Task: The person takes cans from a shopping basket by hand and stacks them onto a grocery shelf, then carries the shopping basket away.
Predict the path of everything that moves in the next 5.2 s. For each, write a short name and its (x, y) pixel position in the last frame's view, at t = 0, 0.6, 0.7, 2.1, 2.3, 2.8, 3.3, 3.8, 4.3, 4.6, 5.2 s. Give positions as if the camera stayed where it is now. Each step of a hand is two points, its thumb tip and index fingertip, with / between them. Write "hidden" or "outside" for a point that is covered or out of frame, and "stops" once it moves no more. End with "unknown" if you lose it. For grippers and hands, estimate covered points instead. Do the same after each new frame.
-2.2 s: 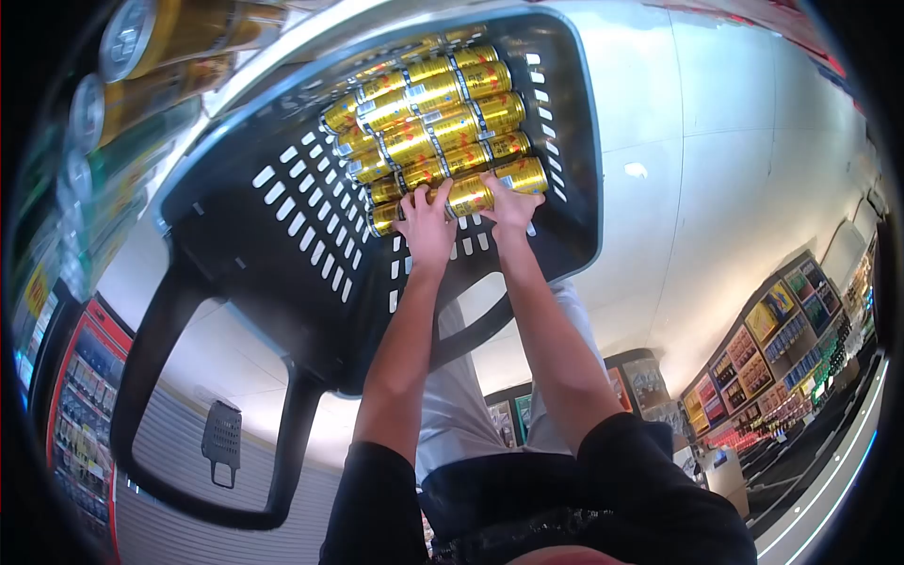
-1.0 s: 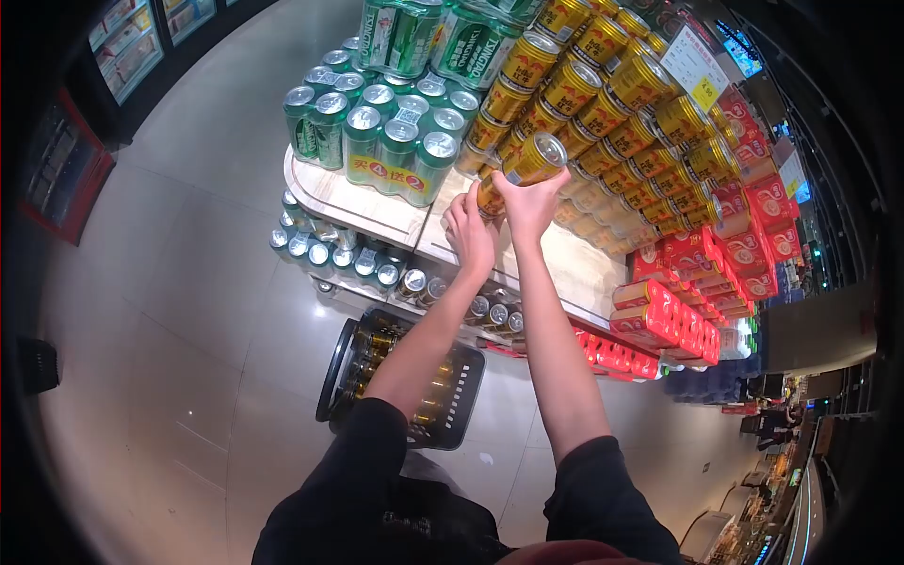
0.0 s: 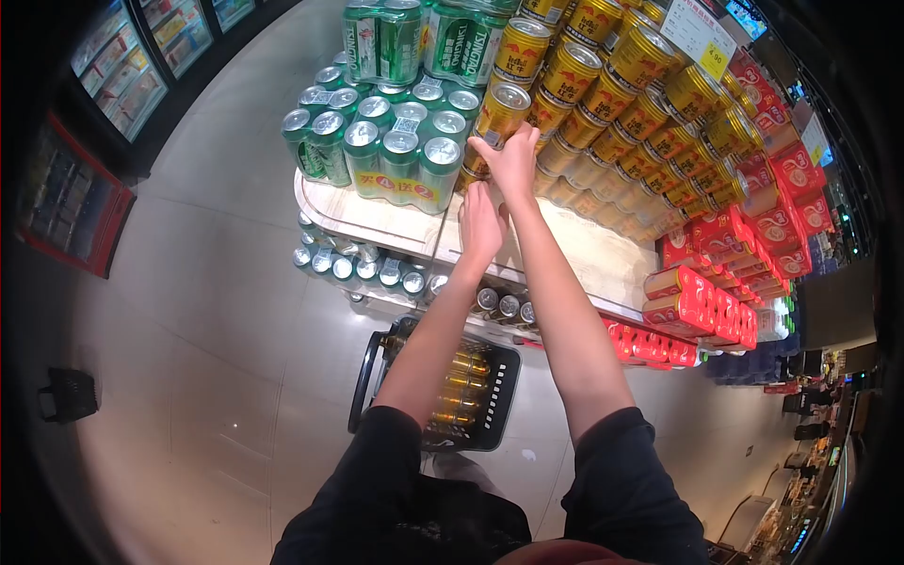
stack of gold cans: (440, 408) (440, 408) (440, 408) (478, 390) (532, 365) (554, 201) (534, 157) (532, 147) hidden hidden hidden
left hand: (502, 208)/(488, 185) (441, 388)/(440, 385) (432, 396)/(430, 391) (460, 399)/(458, 378) (507, 384)/(496, 359) (537, 238)/(511, 208) (528, 224)/(511, 204) (526, 217)/(520, 203) (465, 342)/(465, 341) (438, 402)/(435, 395) (437, 404)/(440, 388)
right hand: (471, 141)/(515, 125) (501, 361)/(499, 362) (480, 395)/(477, 401) (483, 382)/(501, 391) (527, 367)/(565, 367) (531, 212)/(588, 193) (515, 165)/(565, 151) (511, 160)/(556, 141) (528, 341)/(535, 339) (470, 406)/(465, 414) (455, 393)/(458, 401)

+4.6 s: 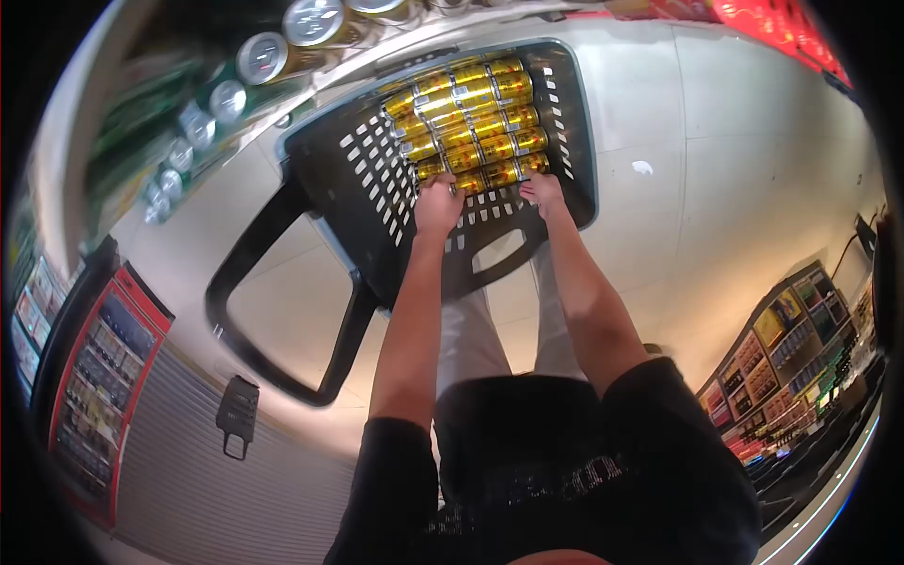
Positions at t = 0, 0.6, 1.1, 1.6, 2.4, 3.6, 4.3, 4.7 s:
stack of gold cans: (487, 175) (491, 157) (495, 150) (501, 156) hidden hidden hidden hidden
left hand: (462, 192)/(453, 181) (480, 167)/(471, 142) (469, 166)/(471, 139) (470, 181)/(461, 155) unknown
right hand: (523, 161)/(524, 172) (500, 135)/(511, 140) (500, 138)/(522, 153) (498, 142)/(533, 154) unknown

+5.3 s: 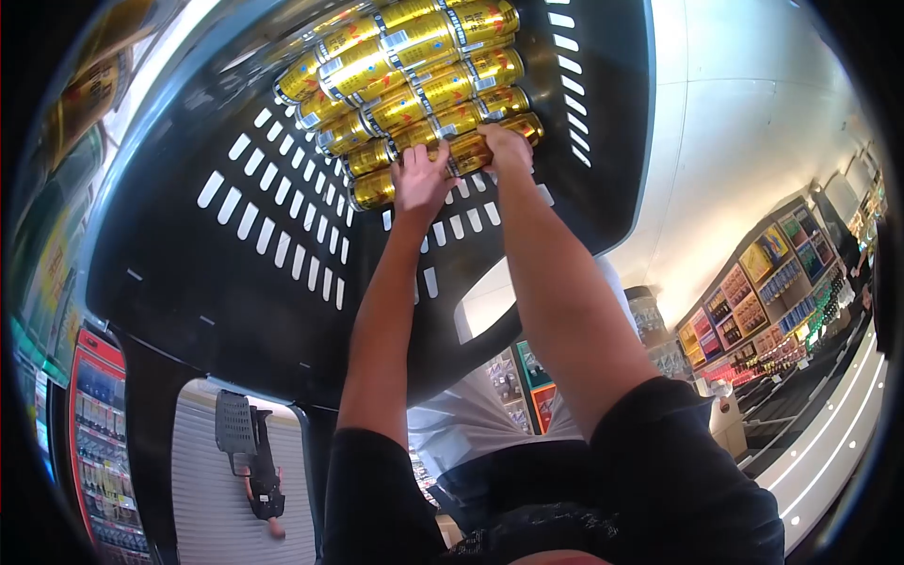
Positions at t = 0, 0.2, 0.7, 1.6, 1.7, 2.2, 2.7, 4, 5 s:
stack of gold cans: (459, 157) (460, 151) (451, 124) (670, 368) hidden hidden hidden hidden hidden
stack of gold cans: hidden hidden hidden hidden hidden hidden hidden (458, 192) (465, 122)
left hand: (459, 182)/(444, 142) (458, 179)/(444, 140) (430, 156)/(420, 116) (536, 391)/(461, 414) unknown
right hand: (479, 128)/(503, 145) (478, 122)/(497, 141) (452, 99)/(482, 117) (618, 351)/(711, 227) unknown

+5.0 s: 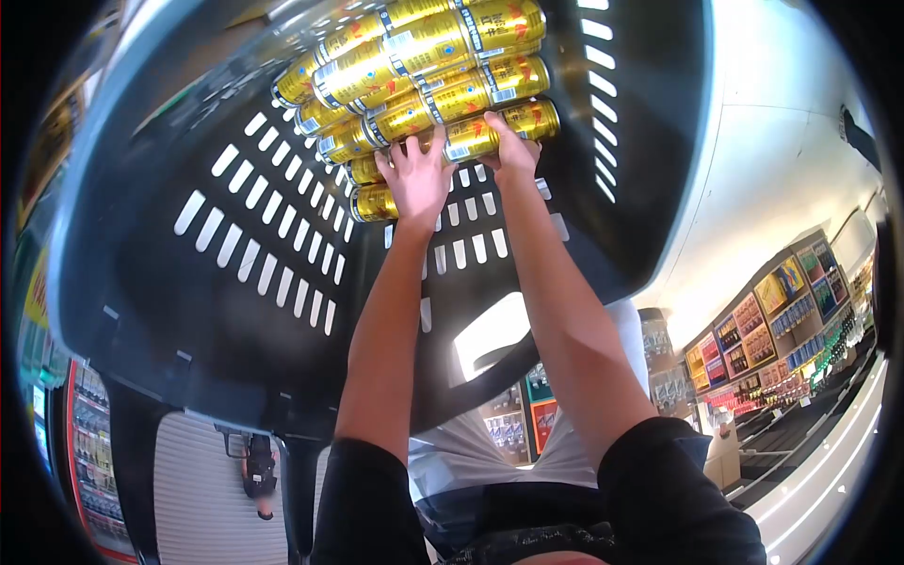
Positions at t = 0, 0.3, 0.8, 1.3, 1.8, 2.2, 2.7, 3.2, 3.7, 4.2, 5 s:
stack of gold cans: (480, 136) (534, 189) hidden hidden hidden hidden hidden hidden hidden hidden hidden
stack of gold cans: hidden hidden hidden hidden hidden hidden hidden (444, 103) (457, 99) (478, 97) (495, 161)
left hand: (449, 167)/(438, 126) (471, 230)/(431, 188) unknown
right hand: (484, 112)/(505, 120) (507, 185)/(589, 165) unknown

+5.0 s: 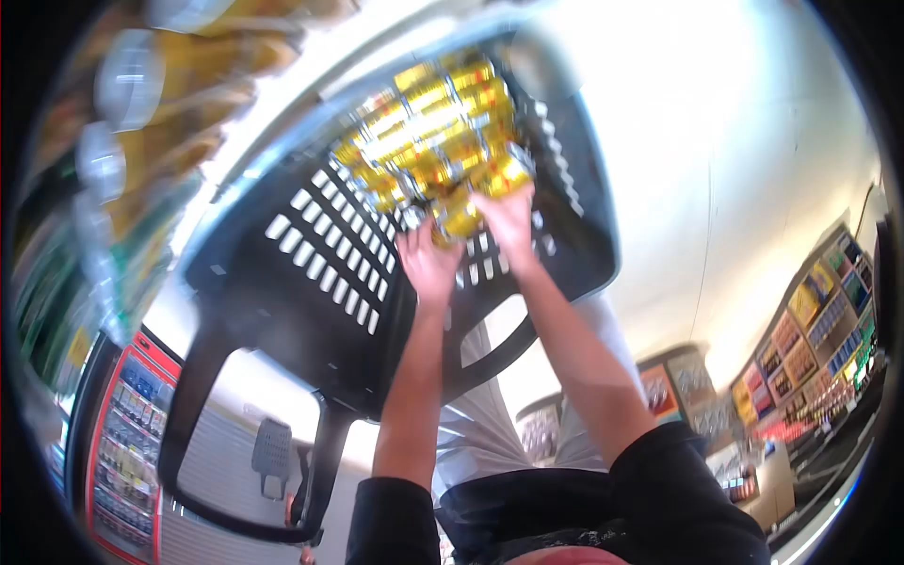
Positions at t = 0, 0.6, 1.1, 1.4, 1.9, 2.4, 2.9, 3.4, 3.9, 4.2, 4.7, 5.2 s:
stack of gold cans: (435, 123) (435, 123) (435, 123) (435, 123) (435, 123) (435, 123) (438, 119) (476, 154) hidden hidden hidden hidden

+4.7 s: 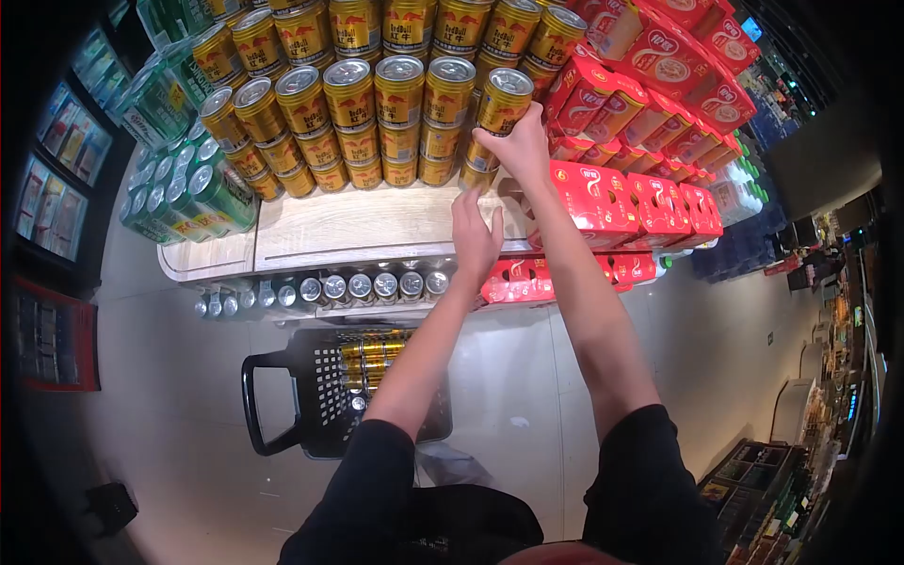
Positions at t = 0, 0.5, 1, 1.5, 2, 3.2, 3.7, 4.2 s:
stack of gold cans: hidden hidden hidden (391, 379) (400, 383) (421, 372) (549, 173) (530, 137)
left hand: (502, 211)/(481, 187) (501, 211)/(490, 179) (397, 362)/(400, 359) (346, 371)/(347, 370) (384, 400)/(383, 380) (399, 394)/(389, 374) (522, 219)/(494, 187) (519, 204)/(503, 189)
right hand: (477, 130)/(523, 106) (470, 123)/(510, 97) (459, 439)/(456, 424) (433, 406)/(433, 394) (408, 378)/(411, 387) (408, 371)/(438, 362) (529, 181)/(584, 156) (518, 138)/(560, 125)

